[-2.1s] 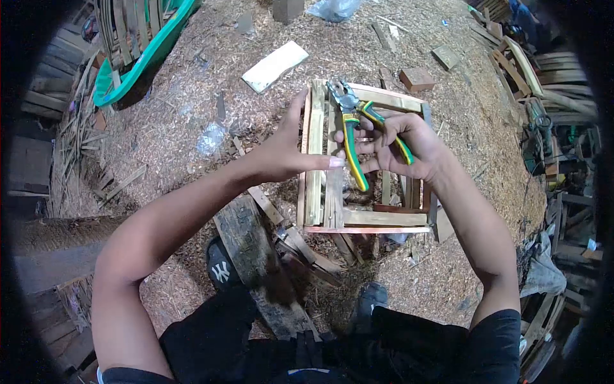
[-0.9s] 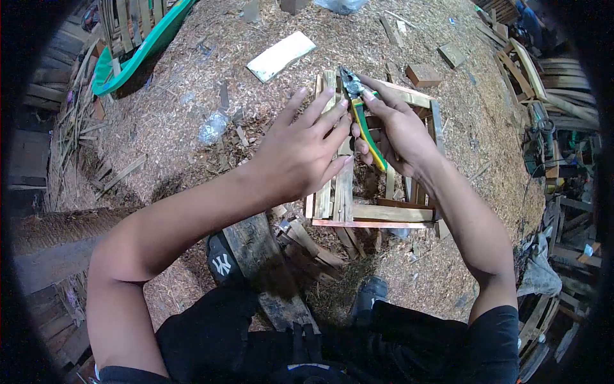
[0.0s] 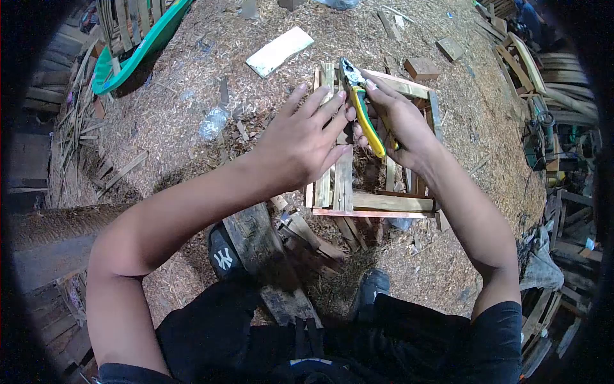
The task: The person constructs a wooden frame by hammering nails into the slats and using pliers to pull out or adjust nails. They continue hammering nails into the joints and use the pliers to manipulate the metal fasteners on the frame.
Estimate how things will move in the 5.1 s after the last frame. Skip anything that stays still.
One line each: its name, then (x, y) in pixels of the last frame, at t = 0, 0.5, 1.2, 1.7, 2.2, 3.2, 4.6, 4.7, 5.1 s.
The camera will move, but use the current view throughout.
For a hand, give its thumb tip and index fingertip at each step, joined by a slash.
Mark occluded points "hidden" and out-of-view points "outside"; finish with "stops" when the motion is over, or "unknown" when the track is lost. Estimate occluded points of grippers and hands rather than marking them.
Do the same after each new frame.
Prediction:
green and yellow pliers: (364, 105) (364, 105) (424, 109) (459, 144) (438, 166) (442, 166) hidden hidden hidden
wooden-handled hammer: hidden hidden hidden hidden hidden hidden (407, 81) (399, 91) (409, 83)
wooden slat frame: (373, 142) (373, 143) (377, 144) (381, 146) (383, 146) (387, 152) (374, 145) stops
left hand: (341, 147)/(349, 108) (343, 149)/(347, 108) (345, 150)/(346, 107) (351, 167)/(351, 126) (352, 133)/(346, 89) (339, 126)/(341, 87) (349, 142)/(346, 90) stops
right hand: (371, 89)/(356, 77) (374, 88)/(357, 79) (432, 94)/(411, 94) (466, 136)/(457, 137) (439, 159)/(443, 159) (413, 166)/(416, 163) (430, 123)/(417, 81) (428, 128)/(405, 89) (428, 121)/(414, 80)

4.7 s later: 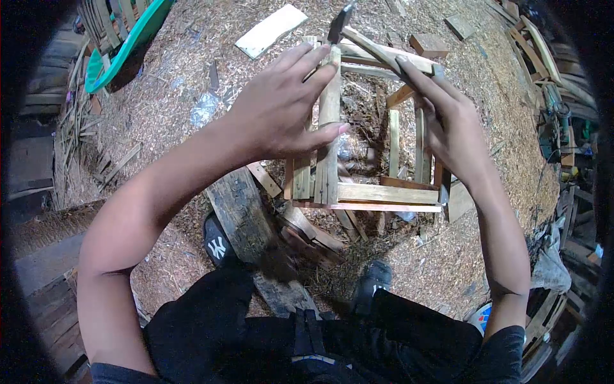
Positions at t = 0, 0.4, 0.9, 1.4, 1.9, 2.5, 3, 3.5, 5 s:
wooden-handled hammer: (395, 62) (406, 52) (396, 63) (417, 49) (407, 59) (393, 79) (388, 62) (384, 58) (400, 57)
left hand: (336, 125)/(331, 63) (335, 124)/(335, 62) (335, 125)/(333, 64) (336, 128)/(335, 66) (337, 129)/(333, 66) (324, 125)/(331, 87) (328, 122)/(326, 88) (329, 120)/(328, 82) (333, 53)/(329, 31)
right hand: (433, 107)/(402, 60) (432, 99)/(410, 48) (434, 112)/(403, 57) (437, 89)/(419, 44) (426, 102)/(411, 55) (439, 106)/(404, 71) (433, 87)/(399, 58) (433, 80)/(398, 47) (424, 91)/(407, 54)

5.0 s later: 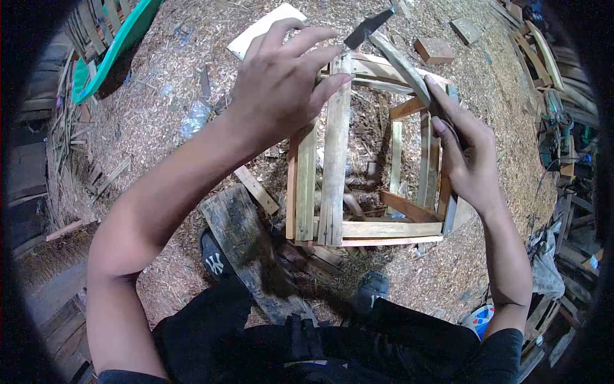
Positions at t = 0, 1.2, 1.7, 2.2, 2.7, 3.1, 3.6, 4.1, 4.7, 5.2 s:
wooden-handled hammer: (417, 82) (438, 73) (422, 79) (426, 101) (399, 103) (400, 108) (382, 112) (389, 112) (391, 95) (365, 30)
left hand: (340, 72)/(337, 45) (339, 93)/(333, 52) (342, 95)/(338, 51) (338, 99)/(336, 50) (334, 115)/(336, 49) (329, 126)/(338, 49) (332, 127)/(338, 49) (336, 124)/(335, 51) (336, 126)/(336, 49) (341, 123)/(318, 50)
right hand: (439, 122)/(427, 81) (451, 130)/(447, 81) (441, 134)/(427, 86) (452, 130)/(446, 91) (444, 122)/(416, 87) (444, 126)/(417, 92) (430, 135)/(398, 98) (437, 146)/(408, 100) (438, 140)/(408, 83) (442, 57)/(388, 15)

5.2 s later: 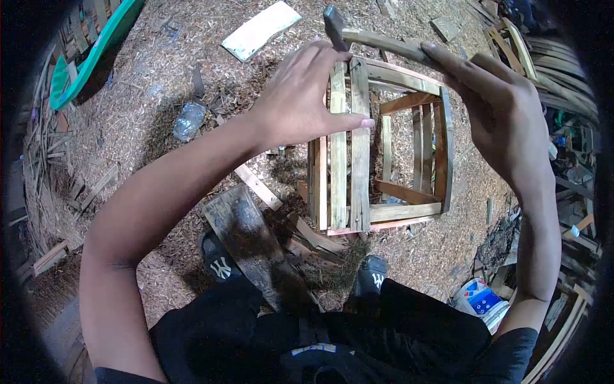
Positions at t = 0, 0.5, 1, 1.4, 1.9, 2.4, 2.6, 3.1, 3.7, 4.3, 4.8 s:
wooden-handled hammer: (408, 51) (427, 62) (401, 30) (409, 35) (419, 97) (410, 97) (404, 82) (415, 81) (413, 135) (418, 140) (423, 146)
wooden slat frame: (378, 145) (380, 146) (383, 147) (384, 148) (382, 145) (384, 136) (385, 135) (384, 134) (386, 145) stops
left hand: (362, 122)/(338, 53) (357, 120)/(357, 81) (353, 151)/(357, 100) (352, 151)/(358, 102) (347, 154)/(361, 114) (341, 151)/(361, 116) stops
right hand: (462, 80)/(431, 45) (464, 82)/(441, 54) (456, 48)/(426, 32) (469, 54)/(430, 34) (443, 108)/(450, 92) (432, 90)/(440, 75) (427, 82)/(436, 66) (437, 77)/(443, 66) (422, 135)/(408, 108) (429, 137)/(416, 111) (434, 142)/(419, 111)

